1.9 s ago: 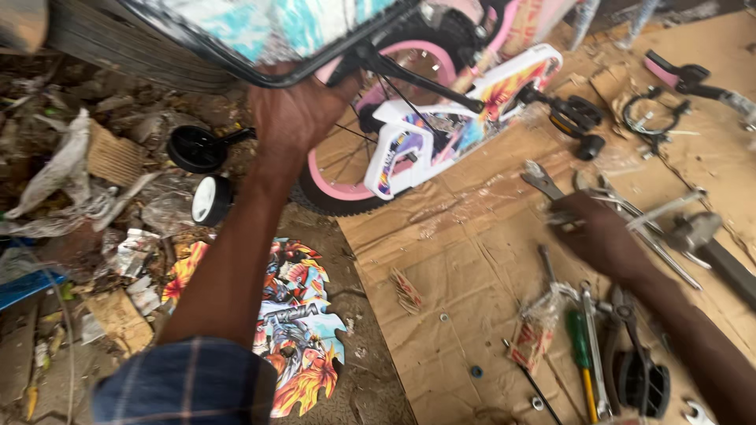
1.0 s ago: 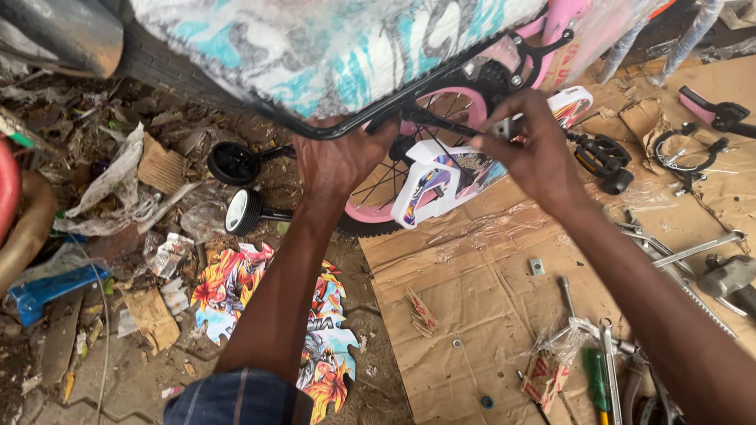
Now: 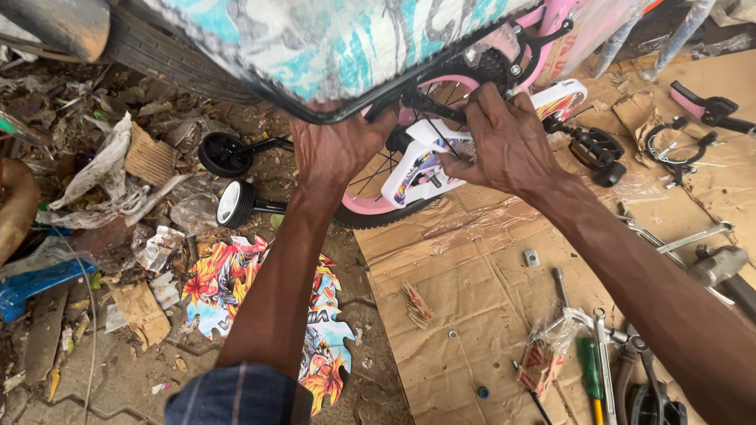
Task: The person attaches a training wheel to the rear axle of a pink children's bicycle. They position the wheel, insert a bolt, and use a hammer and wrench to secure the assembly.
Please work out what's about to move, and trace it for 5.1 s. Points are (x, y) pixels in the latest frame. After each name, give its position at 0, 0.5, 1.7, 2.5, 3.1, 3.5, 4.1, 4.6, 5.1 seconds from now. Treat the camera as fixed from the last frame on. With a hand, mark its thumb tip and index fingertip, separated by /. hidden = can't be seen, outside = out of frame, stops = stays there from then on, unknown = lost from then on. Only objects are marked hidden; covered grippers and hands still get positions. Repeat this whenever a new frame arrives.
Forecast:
pink children's bicycle: (449, 142) (461, 136) (466, 140) (458, 144) (451, 139) (458, 143) (456, 144) (450, 140) (447, 138)
black carrier rack with turquoise padded seat: (343, 50) (346, 46) (330, 81) stops
left hand: (397, 107)/(370, 119) (424, 175)/(415, 133) (404, 197)/(402, 167) (398, 194)/(391, 170) (403, 197)/(398, 167) (412, 196)/(401, 164) (411, 196)/(411, 165) (429, 180)/(404, 162) (430, 175)/(409, 160)
right hand: (446, 165)/(471, 120) (450, 166)/(479, 126) (441, 200)/(445, 189) (425, 190)/(430, 186) (422, 189)/(427, 185) (426, 195)/(435, 194) (425, 195)/(437, 196) (426, 193)/(428, 194) (337, 285)/(353, 260)

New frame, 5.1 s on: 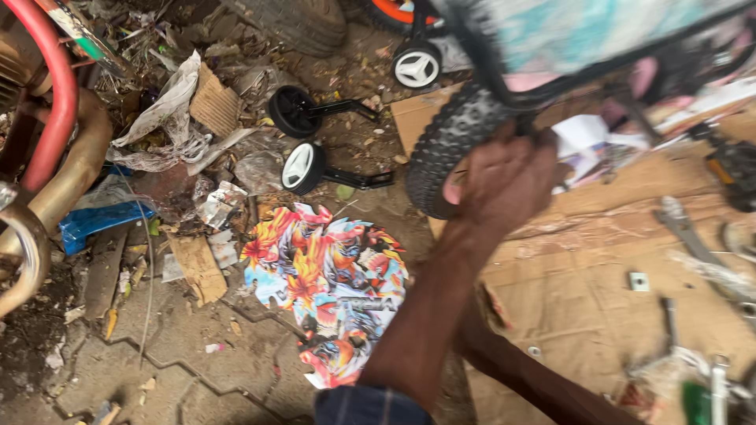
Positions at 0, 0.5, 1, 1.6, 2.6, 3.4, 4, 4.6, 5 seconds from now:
training wheel with white hub: (305, 169) (304, 168) (390, 231) (513, 322) (535, 269) (528, 277) (522, 278) (516, 278) (535, 278)
pink children's bicycle: (602, 124) (597, 127) (607, 124) (616, 133) (617, 125) (612, 123) (613, 123) (604, 124) (616, 118)
left hand: (567, 166)/(540, 145) (553, 164)/(553, 128) (570, 167)/(539, 146) (576, 169)/(571, 125) (574, 176)/(559, 128) (561, 165)/(538, 134) (562, 167)/(542, 138) (571, 164)/(536, 139) (584, 164)/(535, 139)
right hand: (431, 274)/(452, 249) (380, 175)/(395, 153) (489, 282)/(488, 264) (547, 254)/(545, 238) (548, 198)/(539, 210) (568, 198)/(575, 182) (557, 193)/(578, 179) (519, 227)/(530, 230) (540, 223)/(549, 226)

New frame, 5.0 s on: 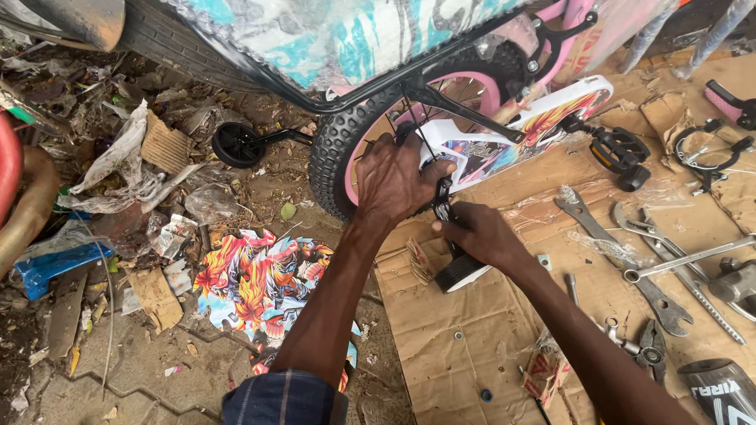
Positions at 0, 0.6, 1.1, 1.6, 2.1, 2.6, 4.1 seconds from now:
pink children's bicycle: (472, 124) (467, 117) (463, 126) (453, 128) (448, 129) (443, 133) (443, 132)
black carrier rack with turquoise padded seat: (343, 41) (352, 17) (385, 21) (406, 55) (402, 69) (406, 74) (403, 98)
right hand: (439, 220)/(450, 222) (443, 112)/(448, 103) (434, 95)/(452, 136) (429, 71)/(434, 122) (420, 79)/(402, 112) (428, 68)/(429, 118) (416, 80)/(407, 104)

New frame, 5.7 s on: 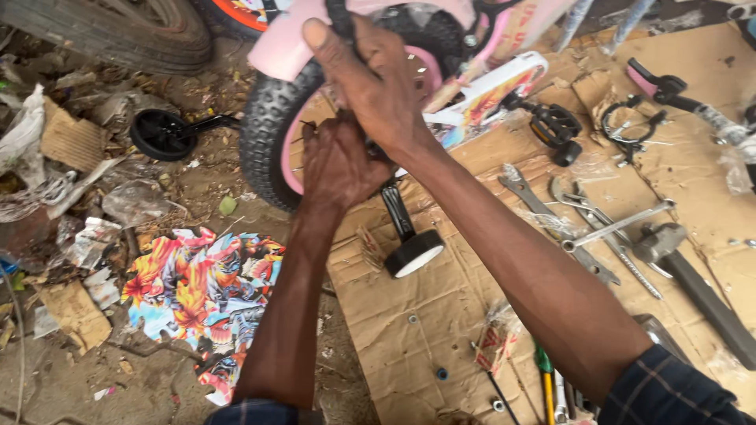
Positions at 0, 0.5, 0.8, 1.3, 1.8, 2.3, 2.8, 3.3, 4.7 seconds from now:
hammer with dark handle: (690, 281) (671, 236) (614, 232) (505, 224) (443, 198) (446, 208) (436, 191) (449, 241) (595, 189)
pink children's bicycle: (425, 100) (419, 97) (409, 111) (412, 114) (411, 109) (415, 102) (411, 100) (414, 102) (416, 106)
black carrier rack with turquoise padded seat: (339, 18) (330, 28) (346, 55) (349, 64) (349, 59) (348, 41) (343, 34) (342, 39) (346, 63)
left hand: (389, 147)/(365, 124) (399, 136)/(373, 115) (395, 152)/(378, 129) (398, 153)/(377, 128) (399, 150)/(379, 115) (401, 146)/(380, 119) (401, 132)/(392, 104) (387, 139)/(375, 129) (397, 132)/(374, 123)
right hand: (308, 27)/(318, 64) (667, 248)/(691, 234) unknown

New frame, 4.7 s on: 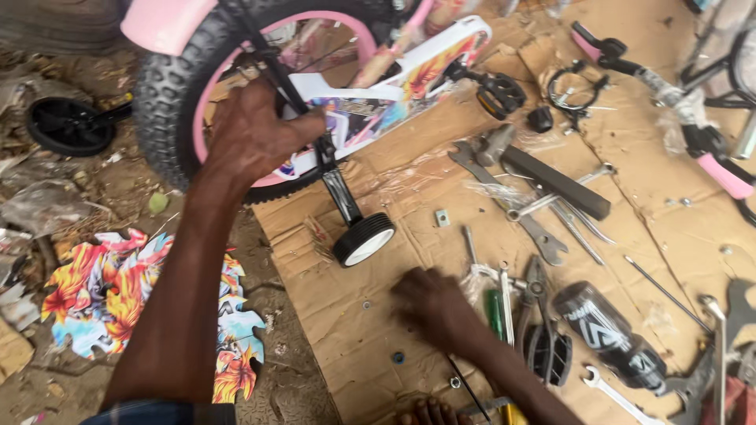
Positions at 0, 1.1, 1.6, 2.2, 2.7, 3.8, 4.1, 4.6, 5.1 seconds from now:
training wheel with white hub: (363, 237) (370, 233) (368, 234) (355, 248) (342, 252) (338, 253) (336, 254) (341, 253) (342, 251)
black carrier rack with turquoise padded seat: (254, 41) outside (295, 87) (254, 34) (240, 14) (276, 44) (275, 42) (270, 39) (257, 34)
small silver axle nut: (455, 381) (455, 381) (455, 381) (399, 284) (336, 175) (324, 160) stops
left hand: (323, 119)/(300, 109) (341, 119)/(304, 110) (343, 119)/(309, 106) (326, 124)/(308, 105) (319, 147)/(305, 90) (320, 149)/(315, 119) (320, 147)/(314, 108) (316, 143)/(310, 93) (314, 148)/(308, 99)
right hand: (406, 318)/(400, 295) (611, 201)/(625, 190) (450, 353)/(447, 321) (423, 378)/(413, 366) (345, 186)/(344, 168) (332, 148)/(334, 168) (327, 167)/(341, 168) (331, 167)/(346, 168) (327, 158)/(334, 173)

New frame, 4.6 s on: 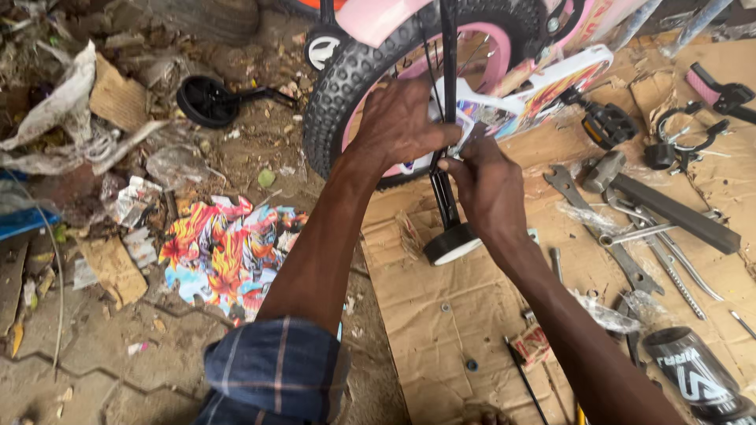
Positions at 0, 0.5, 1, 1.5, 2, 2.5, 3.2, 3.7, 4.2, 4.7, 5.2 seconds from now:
pink children's bicycle: (478, 89) (476, 88) (484, 83) (482, 83) (482, 85) (480, 84) (481, 81) (484, 85) (484, 83) (489, 87) (499, 80)
black carrier rack with turquoise padded seat: (449, 29) (445, 20) outside outside stops
left hand: (453, 134)/(453, 86) (449, 139)/(449, 92) (451, 137)/(442, 92) (431, 144)/(432, 72) (431, 144)/(427, 77) (426, 148)/(421, 74) (433, 148)/(427, 56) (434, 149)/(427, 55) (435, 146)/(429, 58) (439, 149)/(429, 61) (474, 127)/(445, 65)
right hand: (452, 161)/(464, 164) (449, 151)/(449, 167) (450, 154)/(452, 164) (437, 196)/(428, 196) (439, 192)/(428, 192) (438, 194)/(428, 190) (440, 193)/(436, 187) (450, 192)/(439, 187) (449, 185)/(442, 188) (451, 186)/(444, 193) (452, 182)/(448, 194)

